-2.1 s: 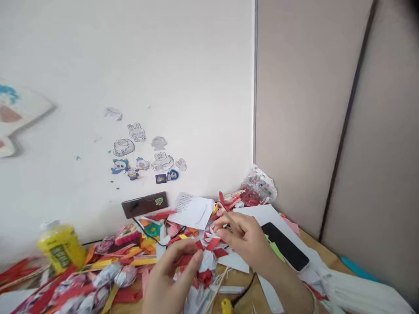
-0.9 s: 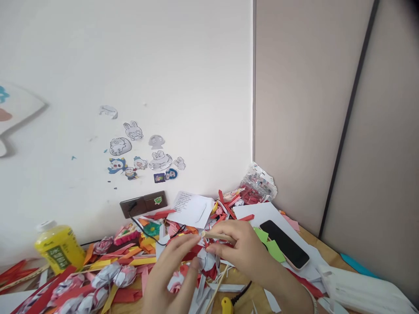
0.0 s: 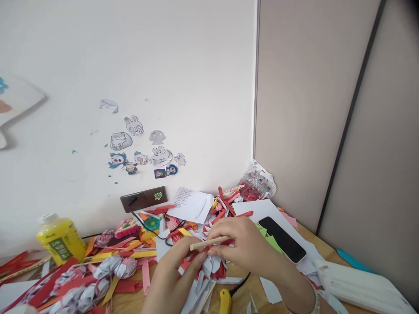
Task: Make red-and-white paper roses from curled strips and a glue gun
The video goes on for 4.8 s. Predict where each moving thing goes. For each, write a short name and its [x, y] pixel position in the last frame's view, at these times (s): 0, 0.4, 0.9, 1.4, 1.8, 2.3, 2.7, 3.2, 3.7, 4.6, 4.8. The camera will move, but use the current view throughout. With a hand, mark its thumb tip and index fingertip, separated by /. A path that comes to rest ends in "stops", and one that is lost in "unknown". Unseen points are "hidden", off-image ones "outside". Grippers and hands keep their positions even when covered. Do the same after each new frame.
red-and-white paper rose: [211, 264] [214, 273] [215, 276] [215, 280] [215, 278] [209, 278] [208, 276] [204, 273] [204, 276] [197, 280] [195, 280]
wooden stick: [209, 242] [210, 237] [206, 238] [202, 243] [200, 249] [197, 256] [197, 276] [198, 264] [197, 272] [198, 295] [197, 301]
left hand: [204, 249]/[211, 249] [207, 255]/[210, 261] [208, 254]/[207, 264] [208, 264]/[212, 269] [207, 260]/[214, 259] [208, 253]/[201, 261] [206, 248]/[199, 257] [200, 247]/[194, 257] [201, 245]/[196, 257] [199, 251]/[194, 259] [197, 248]/[193, 258]
right hand: [207, 251]/[206, 251] [208, 257]/[213, 256] [210, 256]/[213, 257] [216, 260]/[212, 263] [217, 254]/[220, 261] [208, 257]/[207, 262] [203, 255]/[201, 270] [205, 254]/[203, 269] [203, 261]/[202, 273] [199, 274]/[198, 279] [201, 273]/[200, 281]

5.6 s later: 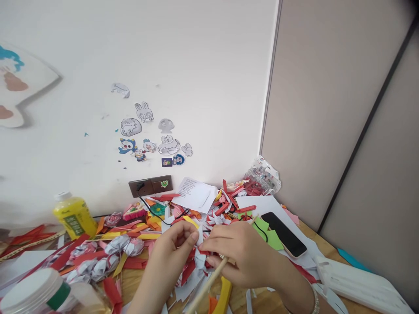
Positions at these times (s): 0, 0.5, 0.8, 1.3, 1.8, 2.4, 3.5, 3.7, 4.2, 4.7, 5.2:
red-and-white paper rose: [200, 258] [209, 237] [215, 242] [213, 237] [212, 250] [211, 261] [203, 260] [200, 258] [199, 253] [197, 257] [191, 262]
wooden stick: [207, 284] [240, 211] [234, 221] [231, 250] [232, 244] [210, 230] [199, 257] [196, 275] [198, 257] [195, 267] [195, 289]
left hand: [201, 231]/[198, 241] [193, 223]/[195, 230] [206, 236]/[206, 235] [206, 236]/[217, 223] [206, 239]/[210, 241] [209, 240]/[210, 241] [203, 235]/[198, 247] [200, 236]/[196, 246] [196, 231]/[196, 242] [194, 234]/[193, 246] [192, 234]/[193, 244]
right hand: [210, 257]/[200, 256] [219, 222]/[216, 209] [215, 228]/[214, 221] [214, 226]/[213, 225] [211, 238]/[217, 239] [215, 238]/[222, 245] [206, 241]/[198, 248] [203, 244]/[198, 255] [204, 250]/[193, 247] [203, 259]/[195, 253] [202, 256]/[191, 256]

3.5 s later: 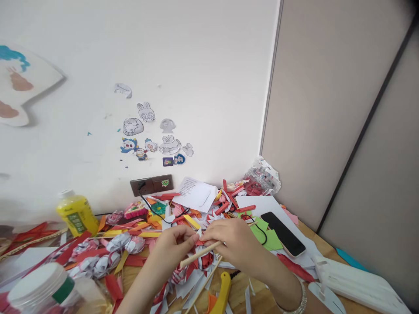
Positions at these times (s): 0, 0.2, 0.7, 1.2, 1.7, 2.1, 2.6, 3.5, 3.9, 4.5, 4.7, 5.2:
red-and-white paper rose: [204, 257] [200, 255] [199, 250] [198, 254] [192, 258] [193, 257] [197, 256] [191, 243] [207, 239] [213, 238] stops
wooden stick: [200, 254] [196, 271] [198, 254] [196, 264] [195, 284] [203, 280] [196, 269] [221, 298] [239, 213] [227, 224] [228, 228] [239, 280]
left hand: [203, 232]/[198, 244] [201, 234]/[197, 244] [197, 228]/[196, 239] [195, 232]/[194, 244] [193, 232]/[194, 242] [195, 231]/[196, 241] [192, 231]/[197, 239] [184, 222]/[185, 225] [200, 225]/[199, 234] [209, 233]/[214, 223] [206, 233]/[210, 226] [202, 246]/[211, 241]
right hand: [206, 239]/[198, 246] [203, 242]/[198, 252] [204, 247]/[193, 244] [203, 256]/[196, 250] [202, 253]/[191, 253] [204, 252]/[197, 256] [204, 254]/[193, 250] [208, 256]/[189, 246] [215, 225]/[211, 218] [214, 230]/[213, 229] [215, 227]/[214, 228] [220, 237]/[216, 237]

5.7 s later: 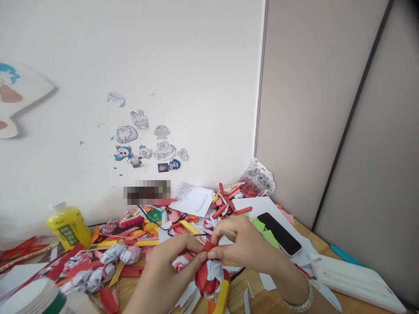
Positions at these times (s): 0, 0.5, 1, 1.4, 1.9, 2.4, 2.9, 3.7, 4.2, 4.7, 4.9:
red-and-white paper rose: [209, 273] [207, 264] [207, 269] [205, 272] [201, 269] [196, 263] [201, 248] [207, 245] [206, 253] [206, 264] [205, 262]
wooden stick: [228, 234] [223, 226] [213, 238] [212, 244] [210, 279] [210, 266] [231, 215] [225, 244] [221, 229] [213, 237] [217, 227]
left hand: [203, 252]/[205, 263] [202, 242]/[201, 248] [202, 255]/[203, 259] [202, 244]/[204, 250] [201, 244]/[197, 255] [197, 239]/[193, 251] [192, 229]/[191, 239] [200, 238]/[201, 239] [203, 239]/[203, 240] [202, 243]/[204, 247] [202, 243]/[204, 247]
right hand: [207, 258]/[213, 254] [206, 245]/[210, 247] [208, 252]/[210, 253] [208, 251]/[215, 256] [201, 251]/[202, 263] [199, 253]/[195, 265] [210, 227]/[207, 222] [208, 231]/[205, 229] [207, 240]/[210, 240] [208, 243]/[208, 246] [209, 243]/[210, 245]

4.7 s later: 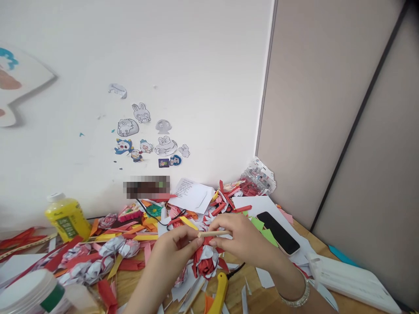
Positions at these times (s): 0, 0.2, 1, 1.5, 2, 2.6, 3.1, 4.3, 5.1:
red-and-white paper rose: [206, 260] [206, 258] [207, 266] [199, 262] [201, 255] [203, 261] [205, 248] [210, 242] [208, 269]
wooden stick: [214, 234] [218, 224] [214, 241] [226, 278] [237, 263] [233, 277] hidden [235, 247] [214, 238]
left hand: [203, 239]/[204, 243] [203, 239]/[204, 243] [201, 233]/[204, 233] [201, 229]/[195, 236] [194, 227]/[193, 231] [198, 229]/[195, 237] [190, 228]/[193, 232] [200, 240]/[207, 242] [203, 246]/[203, 249]
right hand: [209, 239]/[209, 242] [210, 240]/[211, 242] [205, 246]/[205, 250] [208, 245]/[201, 254] [213, 241]/[200, 245] [223, 241]/[198, 250] [234, 222]/[218, 231] [207, 234]/[214, 237] [205, 245]/[211, 250]

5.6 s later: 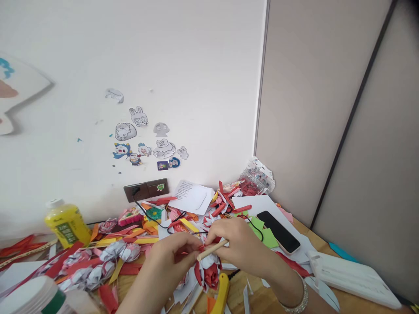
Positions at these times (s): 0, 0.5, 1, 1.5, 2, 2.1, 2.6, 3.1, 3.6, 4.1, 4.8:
red-and-white paper rose: [208, 270] [210, 268] [206, 274] [202, 266] [199, 267] [199, 268] [196, 262] [208, 248] [210, 243] [210, 242] [211, 268]
wooden stick: [212, 249] [212, 243] [223, 267] [216, 271] [214, 290] [217, 292] [231, 286] [231, 213] [228, 237] [228, 247] [221, 236]
left hand: [199, 251]/[204, 253] [200, 249]/[204, 256] [202, 243]/[199, 253] [201, 240]/[197, 250] [198, 237]/[193, 245] [197, 236]/[193, 245] [194, 233]/[191, 237] [200, 226]/[201, 223] [203, 233]/[208, 228] [201, 237]/[204, 232] [203, 247]/[203, 254]
right hand: [208, 244]/[208, 252] [210, 244]/[205, 249] [203, 252]/[204, 259] [201, 253]/[197, 256] [204, 250]/[199, 258] [204, 252]/[198, 262] [218, 245]/[191, 258] [209, 228]/[207, 227] [211, 231]/[207, 231] [208, 229]/[210, 234] [208, 248]/[212, 250]

